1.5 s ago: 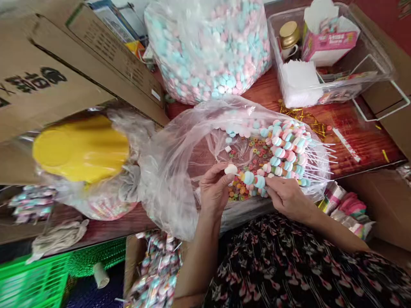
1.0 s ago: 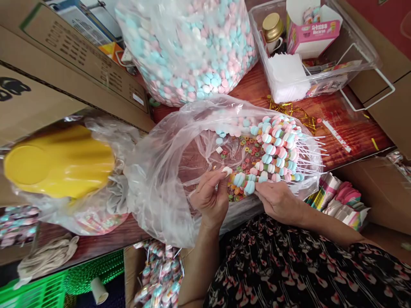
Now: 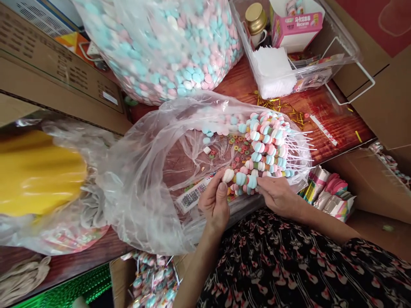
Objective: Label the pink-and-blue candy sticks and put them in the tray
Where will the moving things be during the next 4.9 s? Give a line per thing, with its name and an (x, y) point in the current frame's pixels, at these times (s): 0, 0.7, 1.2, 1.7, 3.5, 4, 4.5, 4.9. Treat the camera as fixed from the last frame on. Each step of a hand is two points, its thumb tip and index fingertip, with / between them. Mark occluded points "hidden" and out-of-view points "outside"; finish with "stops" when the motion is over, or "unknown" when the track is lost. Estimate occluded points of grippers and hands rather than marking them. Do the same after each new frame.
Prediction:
right hand: (259, 187)/(256, 192) (274, 177)/(268, 176) (290, 87)/(286, 89) (268, 60)/(277, 56) (262, 58)/(278, 63) (262, 67)/(273, 58) (273, 33)/(277, 33) (278, 165)/(269, 163)

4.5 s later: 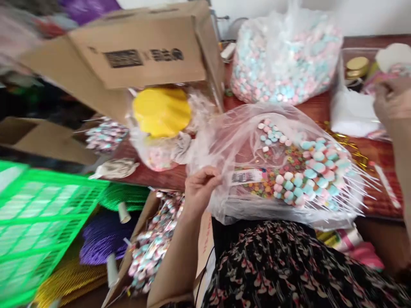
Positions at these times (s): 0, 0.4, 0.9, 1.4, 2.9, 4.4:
thin white stick: hidden (352, 184) (387, 174) hidden hidden hidden
left hand: (224, 175)/(225, 179) (252, 178)/(256, 174) (253, 173)/(252, 175) (254, 177)/(254, 176) (256, 173)/(256, 176) (261, 172)/(259, 173)
right hand: (381, 85)/(382, 85) (347, 185)/(339, 179) (402, 180)/(391, 175) (339, 142)/(324, 135) (282, 152)/(277, 154) (287, 166)/(282, 168)

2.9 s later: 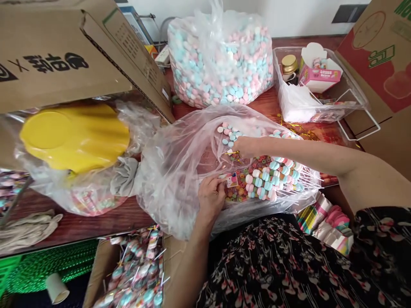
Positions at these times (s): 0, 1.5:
right hand: (244, 153)/(240, 156) (248, 167)/(244, 171)

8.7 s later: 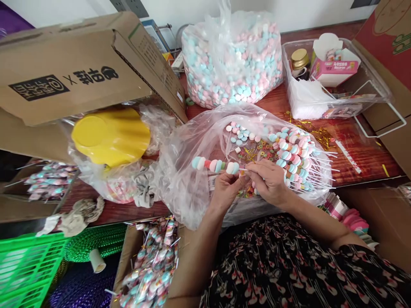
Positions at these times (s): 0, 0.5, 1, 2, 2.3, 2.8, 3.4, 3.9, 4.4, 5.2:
candy skewer with blue tip: (216, 166) (218, 163) (250, 175) (269, 178) (268, 178) (269, 181) (263, 184) (260, 183) (259, 186) (255, 191)
clear printed candy wrapper: (217, 181) (230, 179) (230, 186) (240, 177) (245, 183) (254, 185) (252, 187) (249, 187) (249, 192) (248, 198)
left hand: (251, 176)/(248, 178) (256, 192)/(256, 194) (240, 185)/(234, 189) (242, 183)/(239, 186) (247, 189)/(247, 183) (264, 196)/(266, 183) (262, 195)/(260, 176) (262, 196)/(260, 188) (258, 205)/(256, 198) (257, 217)/(251, 207)
right hand: (250, 174)/(242, 174) (252, 171)/(247, 172) (282, 175)/(275, 176) (300, 175)/(290, 179) (296, 173)/(290, 176) (284, 173)/(286, 177) (271, 176)/(273, 182) (268, 175)/(270, 179) (266, 179)/(271, 183) (269, 182)/(272, 183)

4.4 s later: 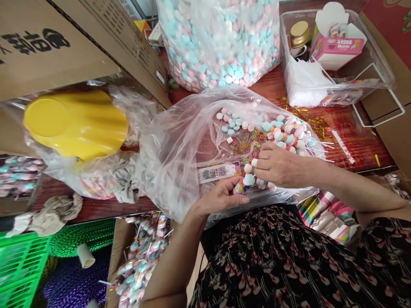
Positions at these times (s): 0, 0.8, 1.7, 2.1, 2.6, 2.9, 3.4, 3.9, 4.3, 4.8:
candy skewer with blue tip: (250, 181) (246, 186) (238, 183) (235, 182) (229, 204) (230, 214) (230, 219) (217, 187) (229, 182) (228, 183)
clear printed candy wrapper: (240, 187) (239, 194) (235, 171) (234, 180) (229, 204) (230, 214) (230, 219) (219, 183) (229, 182) (228, 183)
gold twist tie: hidden hidden hidden hidden (232, 159) (231, 166) (233, 173) (235, 166) (233, 178) (231, 180)
left hand: (249, 201)/(247, 193) (248, 213)/(242, 201) (240, 176)/(242, 182) (234, 175)/(237, 164) (233, 184)/(237, 189) (237, 190)/(237, 200) (241, 202)/(244, 206) (218, 178)/(222, 185) (229, 184)/(234, 193) (228, 183)/(234, 184)
right hand: (258, 173)/(263, 177) (261, 176)/(264, 177) (243, 172)/(246, 173) (236, 176)/(234, 178) (233, 181)/(233, 174) (237, 183)/(239, 184) (242, 188)/(241, 187) (234, 181)/(230, 183) (232, 190)/(236, 197) (231, 187)/(233, 185)

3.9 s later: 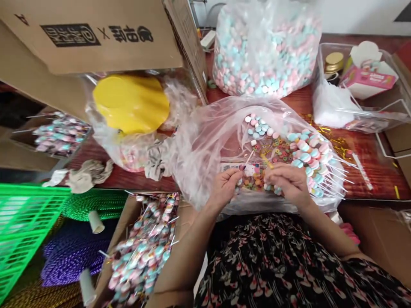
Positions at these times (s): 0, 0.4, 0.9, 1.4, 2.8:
candy skewer with blue tip: (240, 181) (253, 177) (252, 178) (246, 211) (259, 198)
clear printed candy wrapper: (243, 177) (253, 177) (252, 178) (246, 211) (259, 198)
gold twist tie: (266, 163) (258, 174) (255, 176) hidden hidden
left hand: (243, 173)/(244, 180) (254, 180)/(256, 189) (252, 179)/(255, 181) (263, 200)/(261, 209) (247, 151)/(244, 130)
right hand: (264, 176)/(258, 178) (256, 185)/(259, 193) (255, 183)/(256, 182) (267, 195)/(264, 200) (257, 173)/(257, 179)

